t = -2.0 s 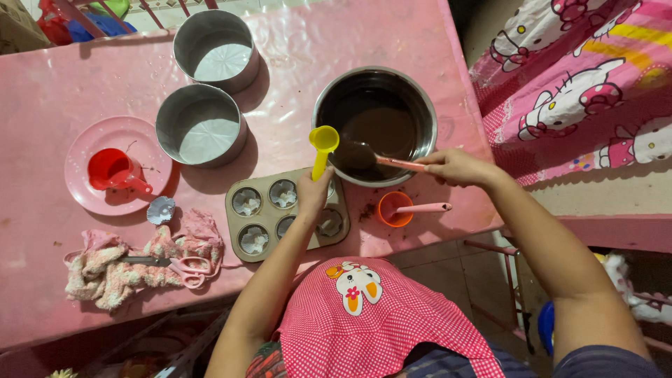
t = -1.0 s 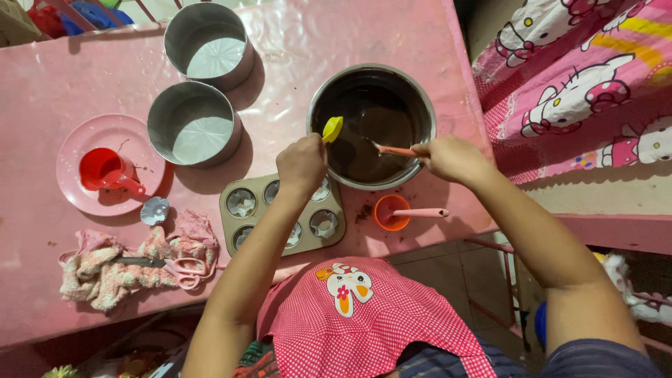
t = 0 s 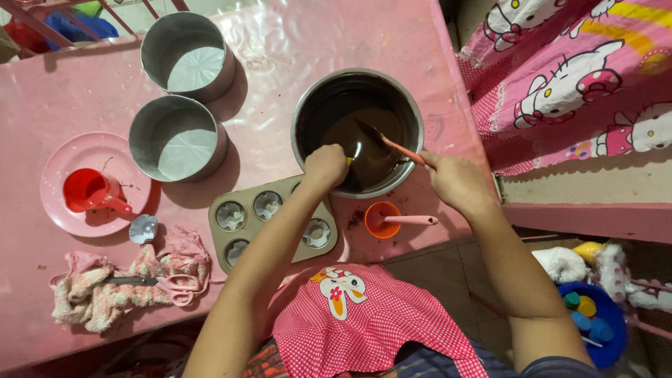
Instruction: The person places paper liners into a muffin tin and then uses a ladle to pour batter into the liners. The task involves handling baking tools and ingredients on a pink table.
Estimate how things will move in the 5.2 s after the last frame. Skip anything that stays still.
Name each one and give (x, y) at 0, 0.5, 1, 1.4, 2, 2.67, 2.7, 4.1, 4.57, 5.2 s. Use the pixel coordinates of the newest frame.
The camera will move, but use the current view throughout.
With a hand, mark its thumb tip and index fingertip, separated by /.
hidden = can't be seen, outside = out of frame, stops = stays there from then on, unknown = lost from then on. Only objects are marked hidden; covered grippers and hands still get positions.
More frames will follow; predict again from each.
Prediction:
yellow measuring scoop: (352, 159) (356, 158) (339, 142) (323, 141) (328, 142) (333, 149) (332, 149) (325, 142) (318, 140) (327, 144)
spatula with salmon-pink handle: (401, 149) (402, 154) (397, 166) (390, 170) (386, 182) (381, 174) (380, 174) (378, 181) (385, 175) (392, 168)
left hand: (337, 160)/(336, 164) (339, 154)/(340, 158) (318, 150)/(323, 153) (305, 155)/(313, 156) (311, 155)/(319, 157) (315, 162)/(321, 161) (315, 162)/(321, 161) (310, 158)/(318, 159) (307, 158)/(314, 158) (313, 160)/(320, 159)
right hand: (428, 168)/(419, 156) (433, 175)/(424, 161) (430, 191)/(426, 176) (424, 198)/(419, 183) (421, 206)/(417, 191) (411, 196)/(405, 181) (412, 195)/(406, 180) (412, 204)/(409, 188) (420, 204)/(418, 186) (420, 196)/(419, 180)

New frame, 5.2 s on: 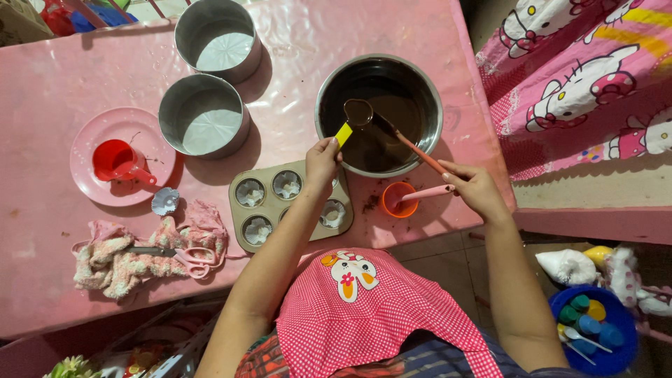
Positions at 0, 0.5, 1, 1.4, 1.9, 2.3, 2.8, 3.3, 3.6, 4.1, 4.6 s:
yellow measuring scoop: (349, 124) (357, 126) (355, 124) (362, 133) (359, 151) (362, 146) (346, 136) (338, 138) (321, 157) (303, 179) (313, 187)
spatula with salmon-pink handle: (413, 147) (410, 145) (398, 156) (410, 134) (412, 137) (414, 148) (416, 150) (411, 147) (404, 135) (393, 136) (396, 135)
left hand: (335, 139)/(341, 139) (343, 140)/(349, 140) (341, 138)/(347, 138) (342, 141)/(347, 143) (337, 150)/(341, 151) (339, 147)/(344, 149) (326, 143)/(331, 144) (320, 147)/(326, 148) (304, 170)/(309, 169) (287, 189)/(293, 187) (296, 195)/(301, 194)
right hand: (440, 175)/(439, 159) (436, 170)/(434, 157) (427, 179)/(427, 164) (438, 162)/(437, 146) (445, 154)/(441, 138) (434, 162)/(429, 146) (446, 165)/(443, 149) (440, 164)/(437, 149) (434, 157)/(430, 144) (421, 159)/(418, 146) (422, 159)/(419, 145)

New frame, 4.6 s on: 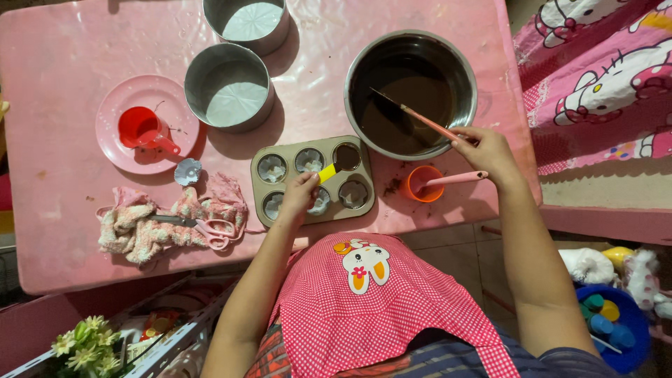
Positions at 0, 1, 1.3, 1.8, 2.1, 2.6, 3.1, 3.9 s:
yellow measuring scoop: (335, 167) (342, 153) (336, 153) (338, 161) (339, 167) (346, 171) stops
left hand: (318, 173)/(322, 173) (321, 163)/(328, 163) (318, 166)/(325, 166) (325, 180)/(329, 175) (329, 187)/(333, 182) (312, 200)/(315, 194) (288, 207)/(291, 201) (287, 210)/(289, 203)
right hand: (451, 143)/(449, 129) (462, 141)/(464, 127) (365, 186)/(363, 180) (331, 174)/(333, 176) (334, 177)/(336, 179) (341, 179)/(343, 180) stops

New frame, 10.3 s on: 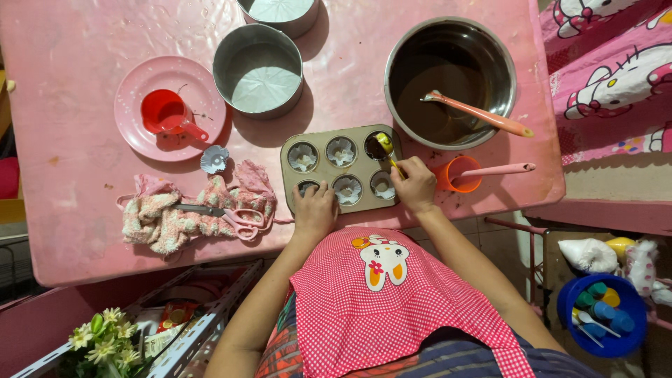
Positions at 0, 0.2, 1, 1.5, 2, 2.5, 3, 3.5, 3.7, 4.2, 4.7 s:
yellow measuring scoop: (390, 152) (393, 153) (389, 153) (391, 153) (389, 153) (390, 153) (392, 152) (389, 152) (393, 158) (398, 161) (490, 132)
left hand: (336, 204)/(333, 193) (336, 204)/(333, 193) (336, 203)/(333, 193) (336, 203)/(333, 192) (337, 204)/(334, 193) (336, 203)/(334, 193) (336, 203)/(333, 194) (336, 204)/(333, 193) (335, 203)/(332, 193) (339, 198)/(335, 186) (380, 200)/(379, 188)
right hand: (393, 167)/(395, 165) (395, 166)/(397, 164) (392, 168)/(394, 165) (393, 168)/(395, 165) (393, 169)/(395, 166) (395, 168)/(396, 166) (398, 168)/(399, 165) (393, 168)/(396, 165) (397, 166)/(399, 164) (403, 170)/(400, 173) (501, 149)/(496, 145)

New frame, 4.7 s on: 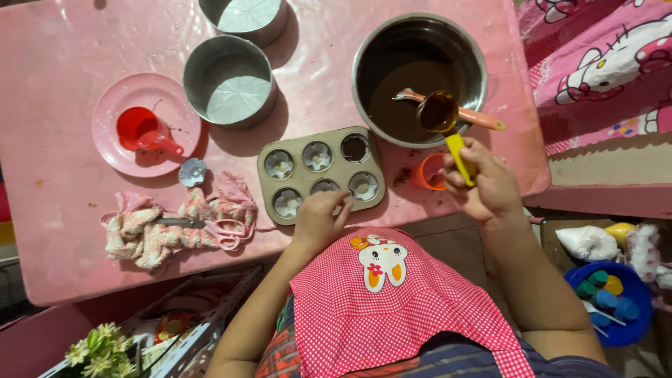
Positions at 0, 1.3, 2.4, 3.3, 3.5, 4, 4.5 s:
yellow measuring scoop: (450, 133) (462, 90) (467, 89) (464, 95) (463, 92) (445, 99) (422, 122)
spatula with salmon-pink handle: (449, 109) (415, 123) (404, 120) (399, 95) (403, 108) (376, 126) (357, 118)
left hand: (352, 207)/(351, 195) (472, 168)/(457, 150) (389, 121)/(388, 130) (404, 96)/(394, 102) (410, 102)/(397, 111) (386, 133)/(374, 139) (354, 135)/(343, 137)
right hand: (462, 149)/(458, 146) (474, 102)/(471, 102) (479, 99)/(474, 91) (477, 103)/(474, 98) (475, 100)/(472, 95) (456, 104)/(454, 98) (440, 116)/(430, 119)

